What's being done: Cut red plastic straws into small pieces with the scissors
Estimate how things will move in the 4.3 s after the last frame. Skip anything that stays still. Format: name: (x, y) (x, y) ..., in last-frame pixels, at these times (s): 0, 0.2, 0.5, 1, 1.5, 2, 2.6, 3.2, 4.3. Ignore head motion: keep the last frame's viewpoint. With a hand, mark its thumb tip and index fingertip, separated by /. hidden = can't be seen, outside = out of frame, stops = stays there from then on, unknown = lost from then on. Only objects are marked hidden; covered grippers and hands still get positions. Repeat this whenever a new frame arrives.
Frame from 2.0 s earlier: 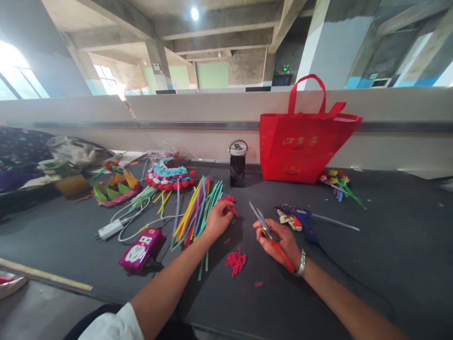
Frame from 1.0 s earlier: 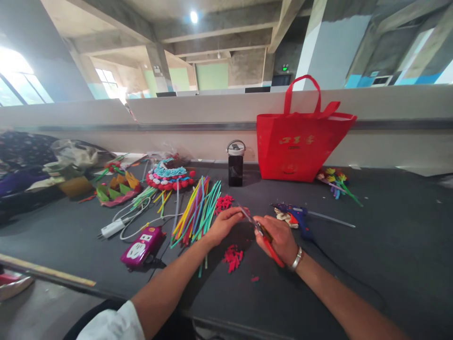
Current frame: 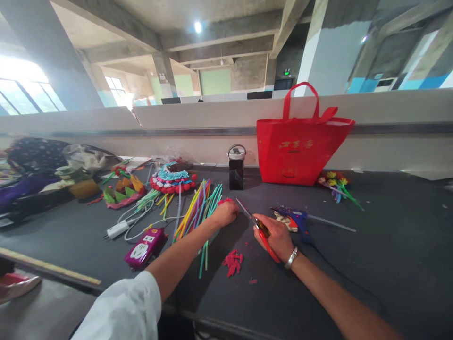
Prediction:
left hand: (234, 215)/(239, 218) (230, 210)/(235, 211) (224, 202)/(229, 202) (228, 211)/(237, 213) (232, 229)/(235, 229) (230, 234)/(230, 234) (227, 206)/(228, 206) (230, 214)/(237, 214) (230, 217)/(234, 218)

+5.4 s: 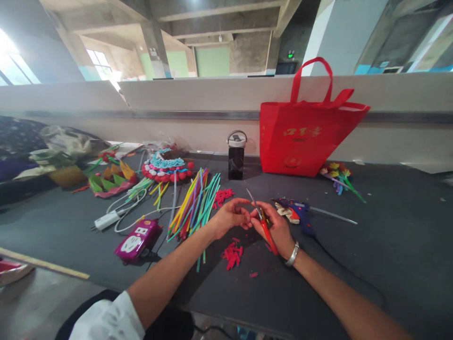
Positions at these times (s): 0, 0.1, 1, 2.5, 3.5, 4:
scissors with red and yellow handles: (263, 219) (263, 218) (271, 212) (271, 216) (264, 215) (267, 216)
left hand: (252, 220)/(251, 205) (252, 220)/(251, 206) (250, 220)/(250, 199) (252, 220)/(251, 225) (231, 216)/(237, 217) (244, 216)/(245, 217)
right hand: (254, 220)/(254, 205) (255, 218)/(255, 206) (260, 212)/(262, 202) (262, 214)/(263, 203) (259, 217)/(258, 205) (257, 217)/(259, 203)

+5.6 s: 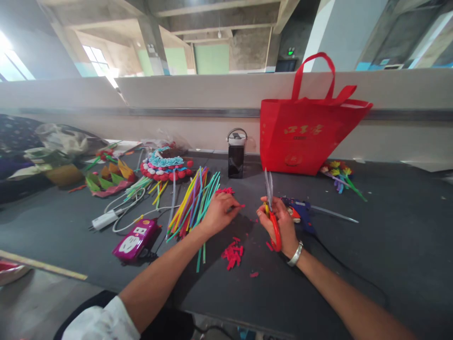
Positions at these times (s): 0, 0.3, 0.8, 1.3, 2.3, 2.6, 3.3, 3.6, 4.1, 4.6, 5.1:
scissors with red and yellow handles: hidden (265, 215) (273, 212) (274, 210) (271, 213) (270, 213) (271, 214) (271, 215) (270, 217) stops
short red straw piece: (269, 246) (269, 246) (269, 246) (270, 247) (258, 222) (254, 214) (256, 215) (254, 213) (257, 212) (254, 217) (254, 218)
left hand: (240, 208)/(239, 210) (221, 196)/(223, 194) (242, 219)/(242, 219) (268, 248)/(269, 245) (241, 201)/(242, 204) (254, 215)/(254, 216) (256, 216)/(255, 213) (252, 211)/(251, 210) (255, 215)/(254, 215) (259, 222)/(256, 221) (257, 222)/(254, 220)

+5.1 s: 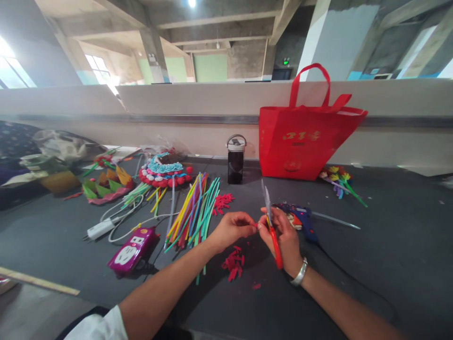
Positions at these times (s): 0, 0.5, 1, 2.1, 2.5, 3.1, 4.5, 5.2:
scissors with red and yellow handles: (271, 226) (264, 220) (260, 221) (259, 222) (258, 223) (257, 223) (264, 227) (257, 234)
short red straw piece: (256, 226) (240, 203) (238, 205) (238, 205) (237, 206) (237, 206) (226, 198) hidden
left hand: (259, 230)/(256, 228) (243, 207)/(242, 206) (245, 210)/(242, 211) (244, 210)/(243, 211) (245, 211)/(242, 211) (246, 212)/(243, 212) (230, 203)/(229, 202) (219, 189)/(242, 196)
right hand: (263, 222)/(265, 211) (265, 224)/(260, 209) (264, 227)/(256, 212) (263, 226)/(255, 212) (262, 226)/(255, 212) (261, 227)/(255, 212) (256, 228)/(252, 220) (257, 233)/(242, 237)

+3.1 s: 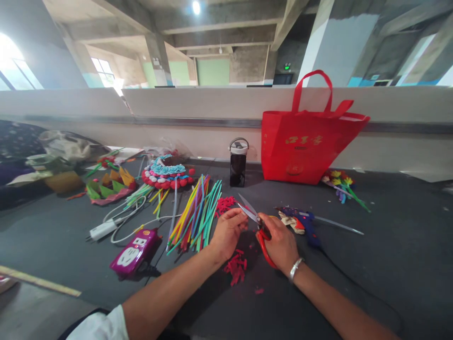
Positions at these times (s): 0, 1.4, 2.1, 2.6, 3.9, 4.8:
scissors with red and yellow handles: (260, 227) (267, 230) (260, 238) (277, 220) (284, 215) (281, 217)
short red straw piece: (240, 209) (229, 200) hidden hidden hidden hidden
left hand: (249, 215)/(246, 215) (233, 206)/(232, 205) (222, 192)/(245, 199) (234, 203)/(239, 205) (232, 237)/(234, 225) (215, 230)/(214, 214)
right hand: (263, 231)/(257, 215) (259, 232)/(255, 223) (260, 236)/(245, 240) (276, 217)/(258, 215) (285, 210)/(269, 206) (279, 213)/(266, 209)

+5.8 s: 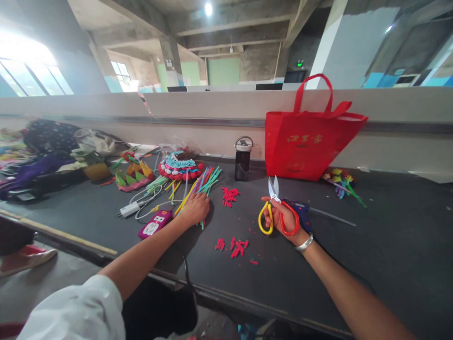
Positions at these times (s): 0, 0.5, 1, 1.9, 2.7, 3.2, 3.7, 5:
scissors with red and yellow handles: (276, 204) (276, 204) (284, 201) (289, 199) (293, 199) (290, 202) (289, 206) (271, 215)
left hand: (209, 205)/(211, 205) (202, 204)/(207, 202) (249, 237)/(251, 228) (254, 192)/(262, 207) (264, 198)/(270, 212) (247, 201)/(256, 212) (271, 229)/(279, 237) (256, 222)/(256, 224)
right hand: (273, 200)/(264, 198) (273, 200)/(264, 198) (284, 197)/(274, 195) (289, 195)/(279, 192) (291, 195)/(282, 192) (282, 199)/(277, 193) (277, 207)/(276, 197) (263, 214)/(261, 203)

